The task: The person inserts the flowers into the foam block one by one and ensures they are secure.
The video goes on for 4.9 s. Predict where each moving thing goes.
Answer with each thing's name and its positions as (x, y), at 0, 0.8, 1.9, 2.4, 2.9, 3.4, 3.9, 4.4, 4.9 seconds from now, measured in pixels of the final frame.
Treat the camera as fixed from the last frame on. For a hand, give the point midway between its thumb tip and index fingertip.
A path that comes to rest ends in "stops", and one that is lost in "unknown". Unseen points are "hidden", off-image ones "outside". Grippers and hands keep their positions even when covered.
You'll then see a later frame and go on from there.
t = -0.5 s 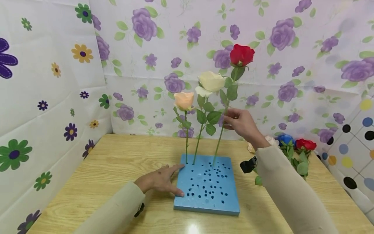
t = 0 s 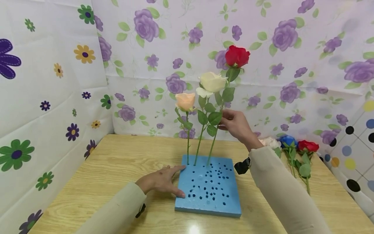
red rose with leafy stem: (223, 102) (218, 105) (216, 106) (213, 106) (213, 106) (213, 107) (216, 108) stops
right hand: (213, 116) (210, 118) (207, 123) (205, 124) (205, 125) (205, 126) (206, 128) (212, 130) (223, 136)

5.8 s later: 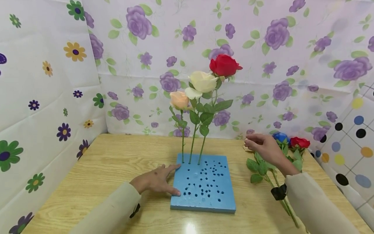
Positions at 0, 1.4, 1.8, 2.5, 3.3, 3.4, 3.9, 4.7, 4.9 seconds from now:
peach rose with leafy stem: (263, 166) (263, 166) (263, 166) (260, 169) (260, 161) (260, 159) (265, 143) (261, 132) (255, 129)
right hand: (242, 139) (270, 164) (271, 169) (260, 176) (256, 168) (255, 166) (254, 155) (246, 145) (242, 143)

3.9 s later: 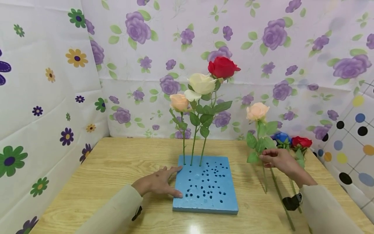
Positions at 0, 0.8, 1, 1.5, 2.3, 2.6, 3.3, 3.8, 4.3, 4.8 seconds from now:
peach rose with leafy stem: (259, 143) (253, 132) (249, 129) (239, 121) (233, 119) (232, 120) (234, 124) (236, 127) (246, 133) (246, 132)
right hand: (255, 156) (247, 146) (243, 143) (233, 137) (225, 137) (224, 138) (225, 142) (225, 145) (230, 147) (233, 149)

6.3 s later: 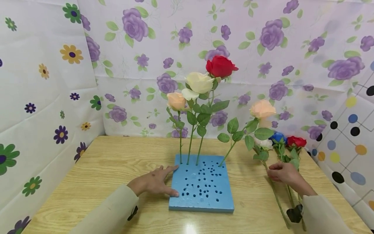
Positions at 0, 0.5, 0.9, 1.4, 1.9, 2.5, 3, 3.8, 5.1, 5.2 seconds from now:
pale pink rose with leafy stem: (270, 178) (267, 177) (264, 178) (267, 158) (286, 126) (272, 116) (250, 112) (228, 117) (214, 120) (214, 121)
right hand: (264, 168) (262, 175) (259, 176) (261, 159) (273, 139) (259, 132) (236, 128) (217, 132) (207, 138) (206, 138)

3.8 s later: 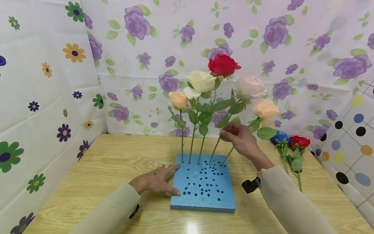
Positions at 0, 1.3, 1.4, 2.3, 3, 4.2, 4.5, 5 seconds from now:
pale pink rose with leafy stem: (230, 116) (216, 119) (216, 120) (214, 120) (218, 121) stops
right hand: (219, 132) (208, 137) (208, 137) (207, 138) (210, 138) (234, 142) (245, 144) (264, 147)

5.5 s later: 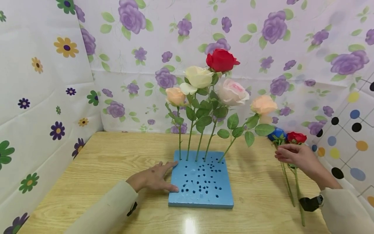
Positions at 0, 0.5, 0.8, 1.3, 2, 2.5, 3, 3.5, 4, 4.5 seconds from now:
red rose with leafy stem: (296, 172) (296, 172) (296, 172) (296, 172) (295, 173) (303, 143) (293, 125) (287, 117) (275, 105) (254, 102)
right hand: (273, 148) (280, 153) (285, 159) (292, 173) (287, 176) (288, 154) (279, 141) (271, 134) (256, 124) (238, 120)

